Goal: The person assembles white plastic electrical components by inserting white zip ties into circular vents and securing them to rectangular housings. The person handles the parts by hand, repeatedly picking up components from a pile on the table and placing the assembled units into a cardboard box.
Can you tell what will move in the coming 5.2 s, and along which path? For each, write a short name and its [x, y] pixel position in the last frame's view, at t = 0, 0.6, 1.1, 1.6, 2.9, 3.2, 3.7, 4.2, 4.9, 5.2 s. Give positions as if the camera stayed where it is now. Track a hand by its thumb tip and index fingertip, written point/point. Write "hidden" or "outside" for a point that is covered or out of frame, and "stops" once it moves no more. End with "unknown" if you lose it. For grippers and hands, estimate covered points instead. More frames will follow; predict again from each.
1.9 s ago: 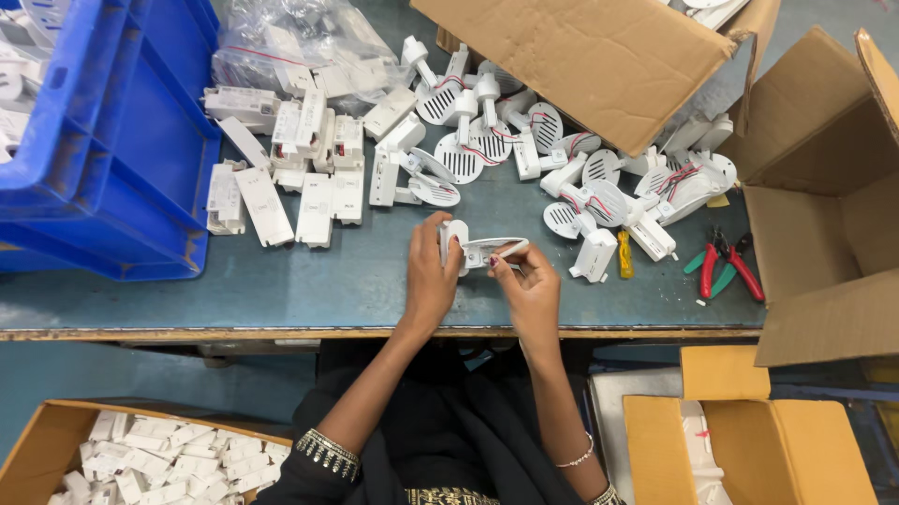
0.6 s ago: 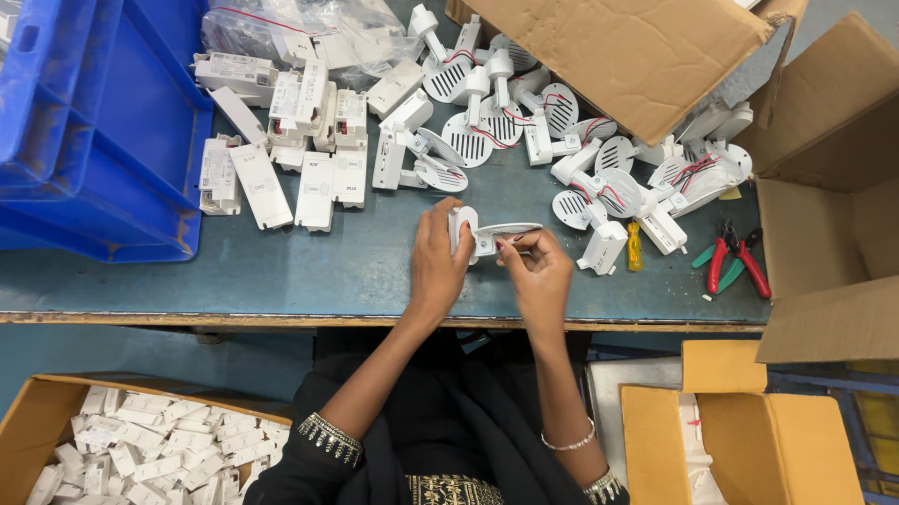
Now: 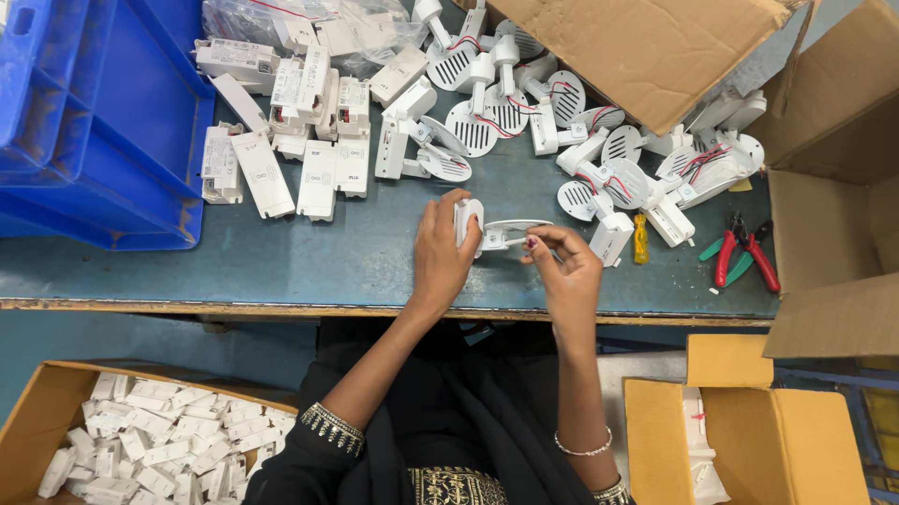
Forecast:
white fixture with round vent: [492, 231] [502, 243] [504, 239] [508, 239] [494, 214] outside [408, 28] [400, 56] stops
white fixture with round vent: [445, 49] [445, 49] [445, 49] [445, 49] [445, 49] [445, 49] [445, 49] [444, 31] outside [614, 47]
thin white tube: [520, 241] [531, 259] [532, 256] [528, 261] hidden hidden hidden hidden hidden hidden
left hand: [474, 220]/[463, 193] [523, 266]/[525, 252] [515, 260]/[517, 250] [516, 258]/[516, 253] [495, 209]/[496, 213] outside [441, 11]/[448, 5] [472, 18]/[476, 19] outside [472, 30]/[473, 30]
right hand: [533, 239]/[530, 230] [537, 259]/[537, 253] [540, 256]/[543, 251] [550, 264]/[550, 253] [525, 248]/[529, 245] [526, 232]/[532, 235] [536, 221]/[539, 227] stops

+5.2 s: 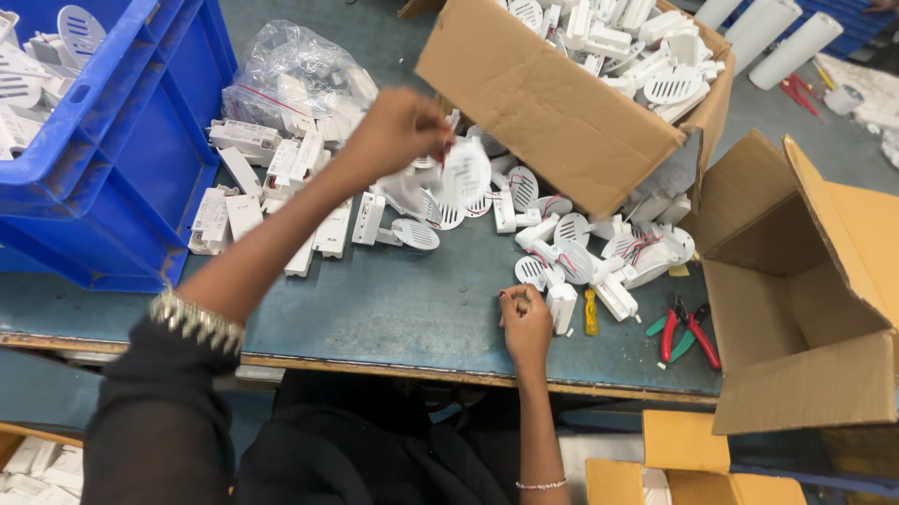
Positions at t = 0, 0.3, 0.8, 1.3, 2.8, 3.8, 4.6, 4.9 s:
white fixture with round vent: [447, 175] [470, 283] [526, 309] [561, 316] [499, 311] stops
thin white tube: hidden hidden hidden hidden [579, 324] [562, 311] [560, 322] [548, 322]
left hand: [445, 140]/[446, 139] [464, 257]/[466, 252] [501, 299]/[501, 300] [506, 307]/[505, 303] [488, 322]/[494, 316] [496, 329]/[497, 322] stops
right hand: [503, 294]/[505, 298] [517, 303]/[514, 275] [534, 331]/[540, 307] [658, 493]/[660, 503] [590, 320]/[590, 316] [569, 304]/[574, 306] [547, 316]/[552, 315] [534, 321]/[534, 316]

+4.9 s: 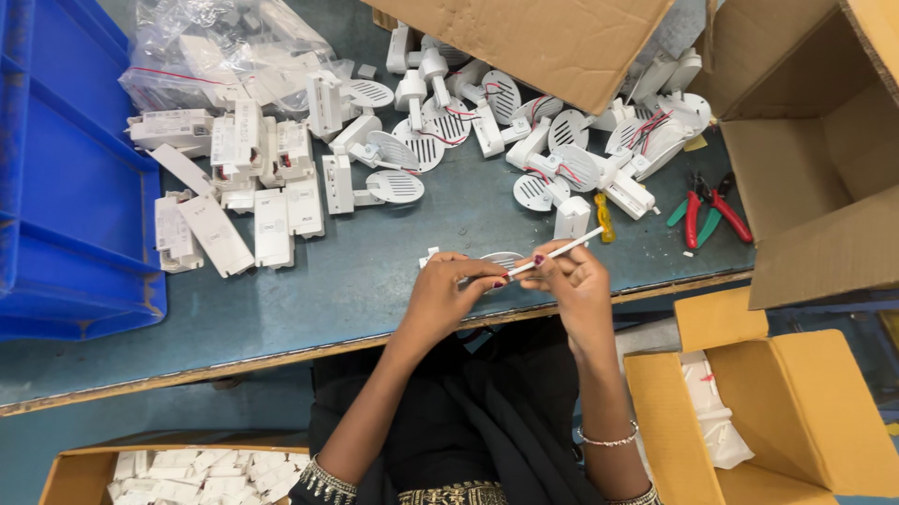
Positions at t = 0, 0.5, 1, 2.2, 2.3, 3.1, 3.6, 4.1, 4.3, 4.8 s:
white fixture with round vent: [486, 268] [484, 270] [481, 268] [482, 267] [475, 269] [478, 275] [476, 280] [475, 292] stops
thin white tube: [556, 252] [551, 257] [555, 263] [552, 268] [551, 268] [524, 257] [533, 278] [533, 289] [534, 297] [522, 291]
left hand: [500, 282]/[504, 271] [492, 281]/[503, 258] [499, 281]/[499, 256] [492, 273]/[497, 247] [480, 269]/[481, 237] [485, 274]/[495, 257] [486, 279]/[495, 262] [476, 290]/[486, 276] stops
right hand: [540, 256]/[539, 249] [530, 268]/[528, 251] [528, 277]/[529, 254] [523, 273]/[524, 267] [521, 272]/[524, 267] [495, 276]/[503, 265] [503, 290]/[499, 283] [488, 298]/[493, 299] [493, 306]/[493, 301] [503, 303]/[498, 289]

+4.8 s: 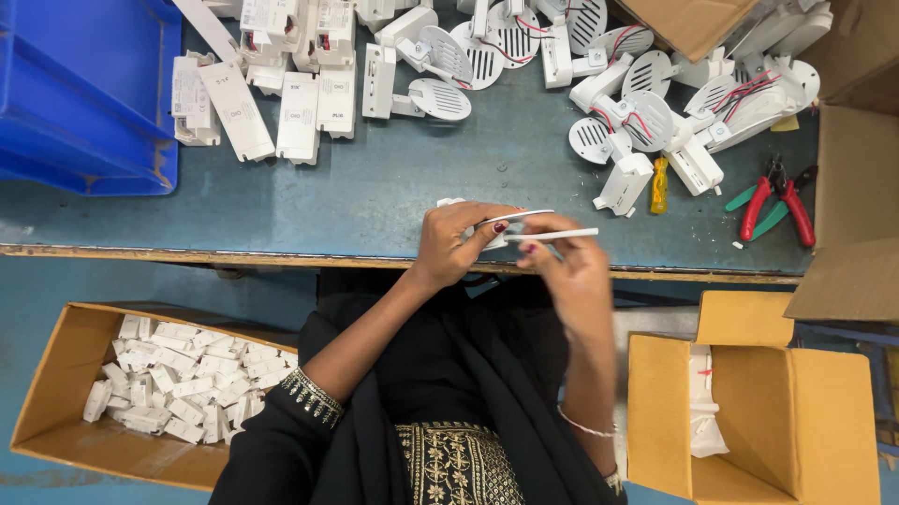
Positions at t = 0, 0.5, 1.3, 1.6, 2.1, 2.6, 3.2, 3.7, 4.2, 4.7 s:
white fixture with round vent: [496, 226] [497, 226] [498, 227] [497, 227] [500, 229] [498, 231] [499, 228] [498, 228] [487, 228] [459, 108]
thin white tube: [552, 234] [546, 230] [542, 234] [543, 236] [547, 241] [542, 237] [537, 236] [528, 236] [523, 231] hidden
left hand: [504, 222]/[515, 209] [505, 222]/[515, 211] [504, 223]/[515, 213] [503, 223]/[515, 212] [507, 225]/[519, 214] [504, 224]/[517, 213] [504, 223]/[516, 213] [502, 222]/[514, 212] [496, 223]/[507, 211] [432, 98]/[442, 88]
right hand: [528, 243]/[526, 228] [531, 228]/[528, 226] [520, 236]/[518, 227] [522, 241]/[520, 231] [520, 239]/[521, 233] [520, 241]/[518, 237] [526, 240]/[524, 232] [525, 239]/[522, 231] [526, 235]/[523, 228] [536, 187]/[524, 200]

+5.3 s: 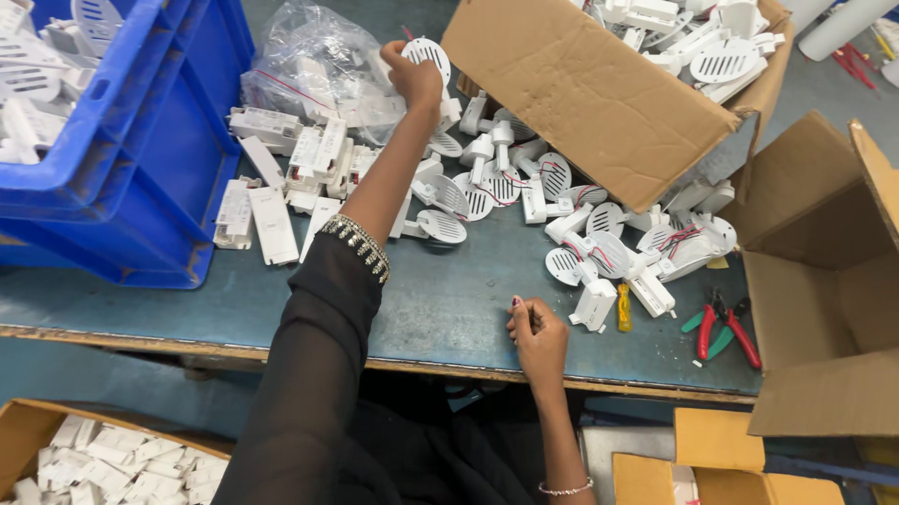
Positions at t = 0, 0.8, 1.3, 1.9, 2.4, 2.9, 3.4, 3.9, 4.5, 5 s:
white fixture with round vent: [472, 184] [480, 191] [513, 241] [549, 318] [596, 337] [539, 315] [533, 328] stops
thin white tube: hidden hidden hidden hidden hidden outside [639, 345] [637, 342] [631, 345] [623, 340]
left hand: [420, 66]/[399, 41] [494, 192]/[498, 193] [529, 192]/[523, 190] [527, 276]/[538, 278] [581, 321]/[586, 318] [571, 325]/[576, 324] [560, 331]/[555, 338] [557, 335]/[550, 342] [559, 338]/[555, 344] [559, 337]/[558, 342]
right hand: [515, 299]/[510, 314] [511, 302]/[507, 317] [514, 307]/[509, 321] [732, 485]/[718, 486] [650, 502]/outside outside [631, 345]/[628, 343] [622, 334]/[624, 331] [619, 337]/[621, 339] [610, 331]/[613, 335]

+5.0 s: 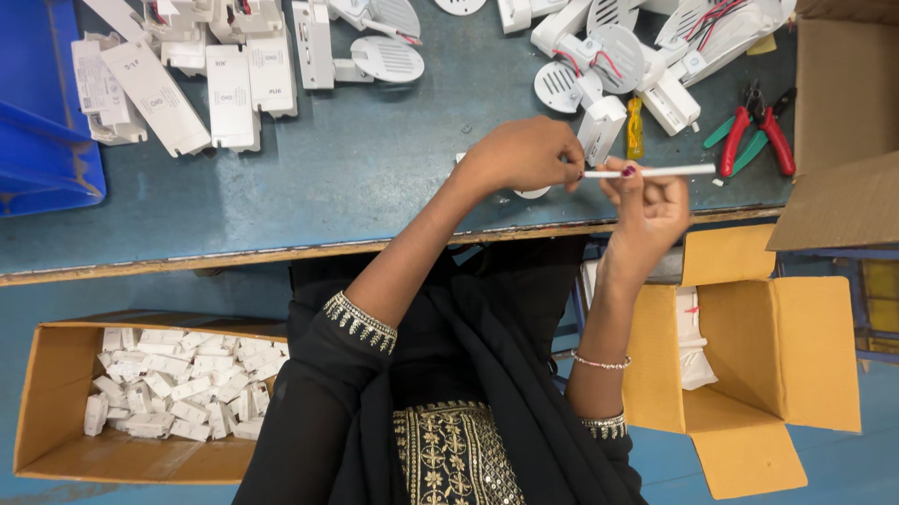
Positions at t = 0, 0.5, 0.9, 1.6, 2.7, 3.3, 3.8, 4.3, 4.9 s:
white fixture with round vent: [520, 182] [520, 182] [491, 175] [490, 175] [498, 170] [478, 139] stops
thin white tube: [649, 171] [634, 167] [628, 156] [617, 142] [594, 154] [533, 187] [542, 160] [536, 124] [538, 151]
left hand: [566, 180]/[565, 187] [565, 170]/[590, 147] [554, 174]/[597, 142] [556, 173]/[591, 129] [554, 168]/[576, 129] [515, 130]/[503, 87] [476, 125]/[494, 125] [458, 121]/[478, 121] [457, 127]/[479, 127]
right hand: [633, 163]/[636, 166] [615, 161]/[602, 160] [596, 168]/[590, 159] [578, 162]/[576, 146] [545, 173]/[536, 171] [514, 181]/[513, 161] [514, 159]/[501, 152] [502, 132]/[493, 144] [496, 150]/[492, 148]

